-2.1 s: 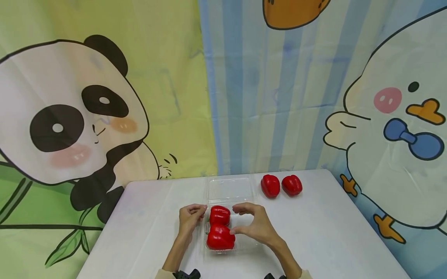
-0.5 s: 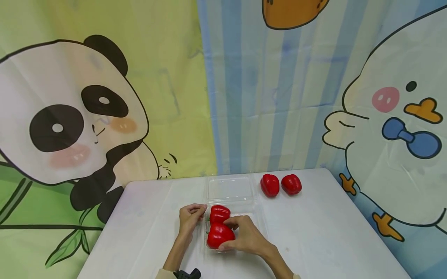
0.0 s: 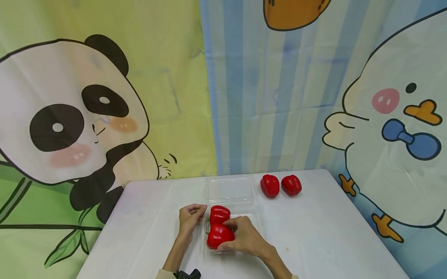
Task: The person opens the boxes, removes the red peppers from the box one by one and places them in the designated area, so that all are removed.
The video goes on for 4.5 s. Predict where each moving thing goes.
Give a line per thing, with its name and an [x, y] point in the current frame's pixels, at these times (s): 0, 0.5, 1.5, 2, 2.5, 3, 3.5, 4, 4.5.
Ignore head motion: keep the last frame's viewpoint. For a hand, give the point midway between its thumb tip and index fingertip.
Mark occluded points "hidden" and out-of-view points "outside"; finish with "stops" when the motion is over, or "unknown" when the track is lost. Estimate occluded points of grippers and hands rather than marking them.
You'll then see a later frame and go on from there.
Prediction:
large red bell pepper: [220, 236] [220, 236] [224, 233] [227, 230] [230, 227] [234, 222] [238, 219] [240, 217] [243, 214]
right hand: [217, 237] [217, 237] [220, 232] [223, 229] [226, 226] [230, 221] [233, 219] [236, 217] [240, 213]

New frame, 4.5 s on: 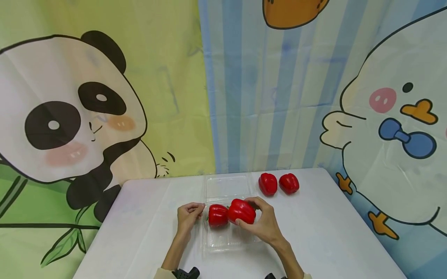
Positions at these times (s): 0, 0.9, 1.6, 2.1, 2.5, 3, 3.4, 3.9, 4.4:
large red bell pepper: [242, 212] [245, 209] [252, 206] [259, 202] [265, 199] [272, 199] [273, 200] [273, 203] [273, 205]
right hand: [238, 212] [243, 209] [251, 204] [258, 202] [265, 199] [273, 198] [275, 200] [275, 202] [276, 203]

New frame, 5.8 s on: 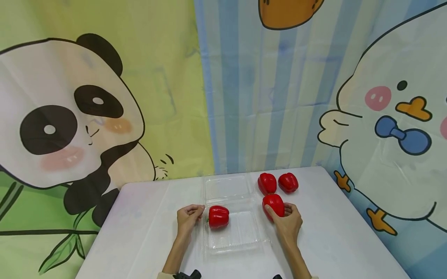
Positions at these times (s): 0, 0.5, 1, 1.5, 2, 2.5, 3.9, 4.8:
right hand: [275, 207] [275, 206] [278, 201] [262, 201] [240, 209] [231, 211] [223, 218] [219, 219]

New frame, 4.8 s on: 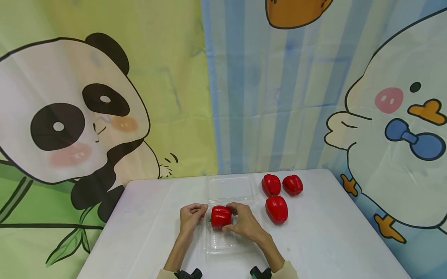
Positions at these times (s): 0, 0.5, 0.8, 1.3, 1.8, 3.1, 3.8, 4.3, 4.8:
small red bell pepper: [221, 217] [221, 218] [224, 216] [230, 210] [238, 204] [253, 199] [264, 196] [275, 195] [288, 193]
right hand: [221, 219] [222, 221] [224, 219] [231, 212] [239, 207] [254, 202] [267, 199] [277, 197] [291, 196]

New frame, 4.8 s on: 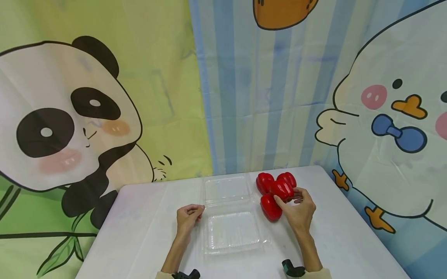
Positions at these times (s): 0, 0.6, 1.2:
small red bell pepper: [281, 191] [291, 193] [294, 201]
right hand: [285, 193] [294, 196] [297, 204]

